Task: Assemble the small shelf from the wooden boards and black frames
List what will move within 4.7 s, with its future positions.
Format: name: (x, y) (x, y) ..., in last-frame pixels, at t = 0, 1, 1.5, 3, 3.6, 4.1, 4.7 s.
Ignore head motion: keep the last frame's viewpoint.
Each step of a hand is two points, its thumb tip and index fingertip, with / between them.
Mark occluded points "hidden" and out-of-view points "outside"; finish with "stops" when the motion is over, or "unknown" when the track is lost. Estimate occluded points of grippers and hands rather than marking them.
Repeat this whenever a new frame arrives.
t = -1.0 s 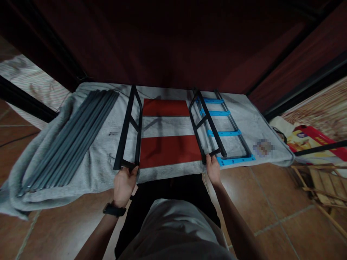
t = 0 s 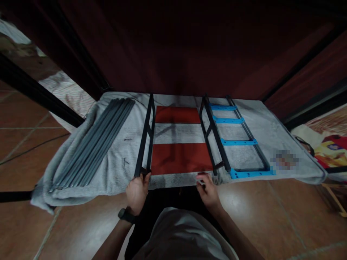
wide red-brown wooden board: (181, 157) (180, 159) (181, 159) (184, 164) (184, 165) (185, 170) (185, 172)
left hand: (148, 174)/(143, 180) (148, 175)/(145, 178) (148, 175)/(145, 177) (148, 175)/(145, 176) (147, 174)/(147, 174) (151, 178)/(150, 177) (152, 178)/(151, 179)
right hand: (199, 182)/(197, 177) (179, 146)/(182, 145) (179, 149)/(180, 146) (189, 158)/(181, 152) (214, 161)/(203, 154) (214, 167)/(209, 166) (213, 170)/(207, 167)

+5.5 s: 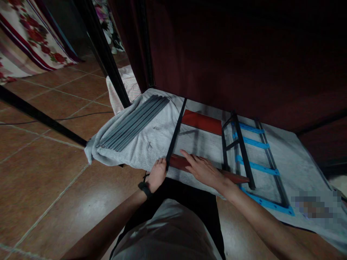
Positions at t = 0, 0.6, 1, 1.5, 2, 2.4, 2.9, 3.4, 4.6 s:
small metal screw: hidden hidden (148, 142) (158, 149) (163, 153) (163, 155) (165, 154) stops
left hand: (163, 167)/(168, 166) (155, 157)/(159, 153) (150, 144)/(151, 144) (156, 146)/(156, 144) (163, 151)/(163, 151) (164, 152)/(164, 153) (165, 153)/(164, 154) (168, 154)/(166, 153) (166, 152)/(169, 153)
right hand: (187, 168)/(180, 152) (173, 161)/(165, 150) (174, 162)/(166, 148) (176, 160)/(173, 149) (175, 161)/(170, 156) stops

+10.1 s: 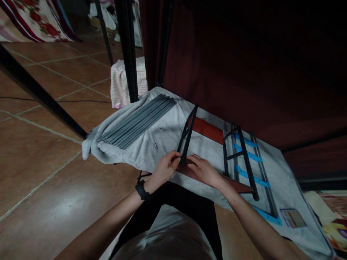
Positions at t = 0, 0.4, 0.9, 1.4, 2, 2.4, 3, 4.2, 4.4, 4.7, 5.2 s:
wide red-brown wooden board: (213, 178) (213, 178) (215, 178) (214, 178) (207, 178) (204, 178) (208, 178) (217, 179) stops

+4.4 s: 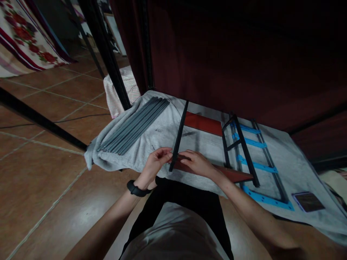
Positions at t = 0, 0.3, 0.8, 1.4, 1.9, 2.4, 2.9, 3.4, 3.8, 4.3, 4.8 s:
left hand: (173, 155)/(173, 153) (175, 156)/(174, 154) (175, 154)/(173, 154) (175, 156)/(173, 156) (175, 156)/(174, 154) (175, 155)/(173, 154) (175, 155)/(174, 155) (175, 155)/(173, 157) (175, 157)/(174, 157) (177, 153)/(175, 159) (175, 155)/(171, 161)

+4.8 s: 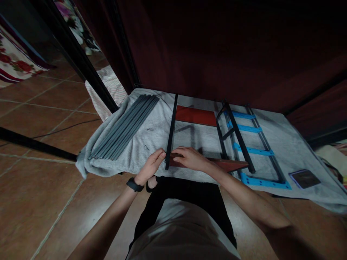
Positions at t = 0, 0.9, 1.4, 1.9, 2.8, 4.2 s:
left hand: (166, 154)/(164, 160) (166, 153)/(164, 160) (166, 154)/(166, 160) (162, 155)/(165, 157) (166, 164)/(166, 164) (167, 162)/(165, 164)
right hand: (175, 159)/(170, 157) (175, 159)/(170, 156) (175, 159)/(170, 157) (175, 160)/(169, 150) (174, 158)/(165, 150) (175, 157)/(166, 151)

